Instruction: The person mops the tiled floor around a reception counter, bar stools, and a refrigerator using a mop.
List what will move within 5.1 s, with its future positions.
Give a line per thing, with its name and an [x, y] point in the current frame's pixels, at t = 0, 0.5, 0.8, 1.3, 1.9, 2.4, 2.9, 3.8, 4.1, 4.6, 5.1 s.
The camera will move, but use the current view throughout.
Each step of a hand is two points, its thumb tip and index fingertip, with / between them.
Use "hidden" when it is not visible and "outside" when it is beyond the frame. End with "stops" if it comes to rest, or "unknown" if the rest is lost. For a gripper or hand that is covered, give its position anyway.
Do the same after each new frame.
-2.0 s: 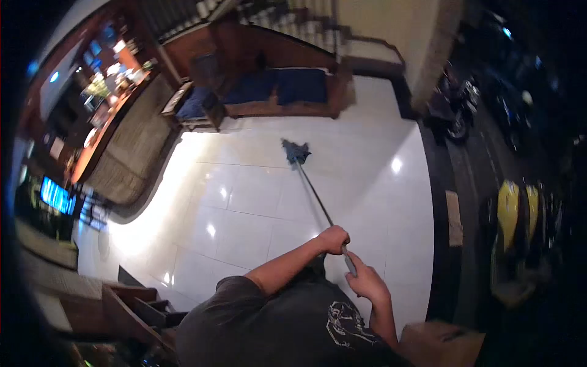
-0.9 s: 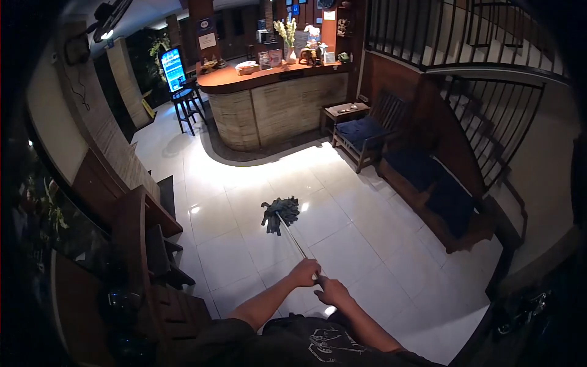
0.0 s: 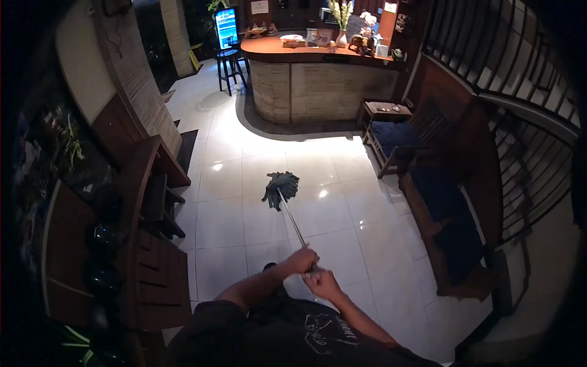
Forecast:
string mop with blue-grey head and long handle: [281, 189] [264, 171] [252, 150] [241, 141] [268, 128] [304, 106] [298, 102] [266, 85] [277, 80] [298, 70] [305, 69]
left hand: [311, 269]/[311, 265] [304, 248]/[302, 247] [278, 207]/[275, 206] [226, 211]/[222, 208] [247, 182]/[246, 180] [286, 135]/[285, 136] [286, 126]/[283, 126] [223, 93]/[225, 97] [246, 84]/[246, 86] [269, 75]/[268, 75] [276, 77]/[276, 75]
right hand: [303, 278]/[317, 285] [286, 248]/[298, 256] [260, 195]/[265, 202] [231, 200]/[227, 189] [249, 188]/[251, 186] [280, 148]/[290, 146] [280, 137]/[286, 139] [237, 119]/[241, 120] [255, 104]/[258, 106] [273, 85]/[279, 87] [285, 83]/[287, 85]

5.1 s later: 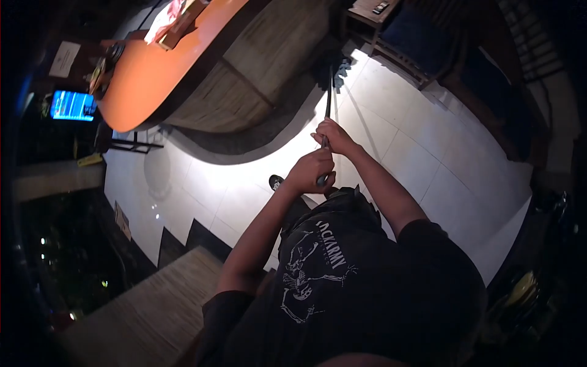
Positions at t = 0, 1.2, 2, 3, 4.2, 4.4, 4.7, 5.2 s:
string mop with blue-grey head and long handle: [333, 73] [294, 23] [303, 27] [302, 36] [271, 63] [246, 85] [206, 149] [175, 199]
left hand: [331, 176]/[325, 173] [269, 102]/[261, 102] [281, 119]/[276, 116] [275, 124]/[266, 121] [229, 181]/[223, 179] [211, 208]/[202, 206] [180, 256]/[170, 252] [159, 285]/[152, 280]
right hand: [313, 135]/[325, 138] [274, 88]/[282, 88] [285, 92]/[296, 96] [280, 96]/[290, 100] [242, 147]/[258, 147] [220, 172]/[232, 167] [194, 211]/[201, 209] [171, 240]/[181, 248]

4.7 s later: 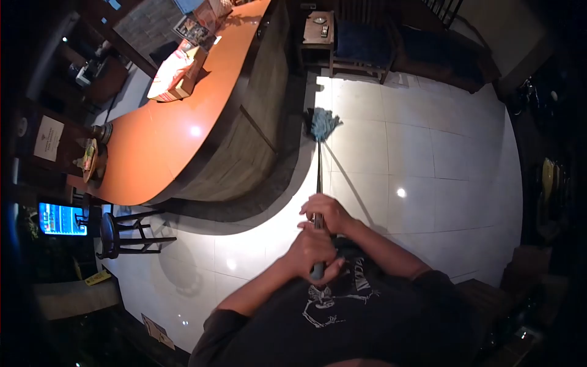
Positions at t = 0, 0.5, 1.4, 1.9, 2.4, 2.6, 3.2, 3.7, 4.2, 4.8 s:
string mop with blue-grey head and long handle: [320, 125] [315, 177] [225, 205] [250, 242] [261, 252] [234, 259] [204, 197] [173, 209] [178, 223] [151, 284]
left hand: [335, 259]/[319, 263] [315, 328]/[300, 328] [190, 305]/[181, 296] [220, 332]/[212, 324] [260, 321]/[261, 313] [254, 330]/[254, 320] [208, 260]/[211, 256] [194, 282]/[193, 277] [198, 289]/[197, 277] [174, 315]/[170, 311]
right hand: [304, 222]/[312, 215] [289, 272]/[309, 273] [209, 263]/[220, 269] [247, 284]/[253, 276] [233, 331]/[256, 326] [219, 350]/[235, 343] [183, 273]/[192, 267] [173, 300]/[176, 286] [181, 300]/[187, 293] [146, 334]/[150, 330]

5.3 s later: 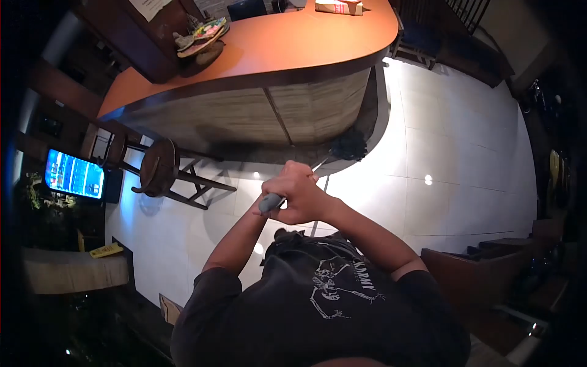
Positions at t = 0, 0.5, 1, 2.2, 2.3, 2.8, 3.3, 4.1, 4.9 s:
string mop with blue-grey head and long handle: [347, 147] [303, 146] [293, 134] [391, 99] [393, 100] [379, 116] [377, 107] [348, 92] [361, 92]
left hand: [315, 184]/[312, 177] [203, 227]/[207, 202] [197, 192]/[200, 203] [355, 153]/[349, 149] [353, 152]/[348, 148] [285, 181]/[278, 174] [306, 145]/[299, 143] [294, 142]/[287, 138] [295, 159]/[286, 156]
right hand: [266, 210]/[275, 202] [241, 194]/[248, 194] [242, 182]/[246, 184] [349, 131]/[355, 139] [349, 133]/[354, 139] [302, 152]/[309, 164] [314, 129]/[321, 138] [300, 127]/[312, 133] [305, 142]/[315, 146]

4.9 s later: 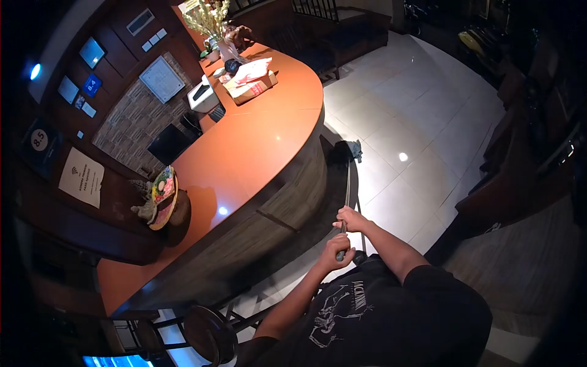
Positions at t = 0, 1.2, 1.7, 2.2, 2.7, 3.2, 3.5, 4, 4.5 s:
string mop with blue-grey head and long handle: [348, 152] [343, 159] [349, 153] [343, 161] [342, 158] [347, 170] [351, 164] [354, 163] [359, 149]
left hand: [353, 248]/[344, 251] [349, 270]/[336, 274] [350, 243]/[342, 242] [351, 278]/[341, 279] [348, 237]/[342, 238] [351, 284]/[340, 286] [361, 254]/[353, 254] [389, 271]/[378, 273] [390, 231]/[383, 234]
right hand: [333, 226]/[343, 222] [332, 255]/[332, 247] [330, 221]/[340, 220] [331, 259]/[339, 252] [330, 220]/[340, 218] [328, 260]/[341, 257] [339, 230]/[347, 231] [355, 251]/[364, 246] [357, 211]/[366, 212]

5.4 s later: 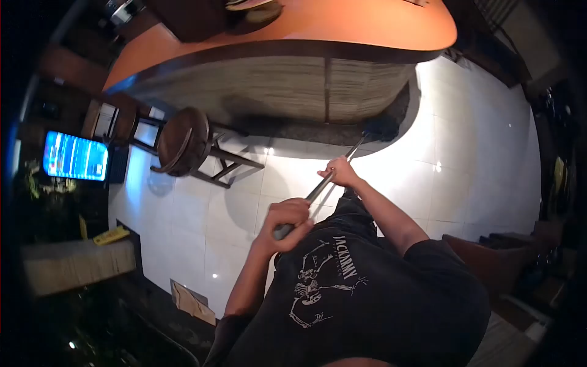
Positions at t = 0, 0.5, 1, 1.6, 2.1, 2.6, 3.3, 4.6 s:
string mop with blue-grey head and long handle: [377, 129] [248, 168] [269, 147] [289, 139] [262, 138] [271, 145] [250, 144] [247, 206]
left hand: [310, 221]/[298, 229] [254, 269]/[247, 279] [363, 195]/[352, 194] [421, 185]/[418, 184] [361, 162]/[357, 158] [405, 171]/[400, 163] [366, 174]/[359, 169] [357, 166]/[353, 166]
right hand: [319, 175]/[331, 175] [247, 210]/[260, 203] [373, 173]/[368, 177] [457, 193]/[442, 175] [400, 164]/[382, 154] [444, 167]/[423, 157] [402, 173]/[383, 162] [398, 158]/[378, 154]

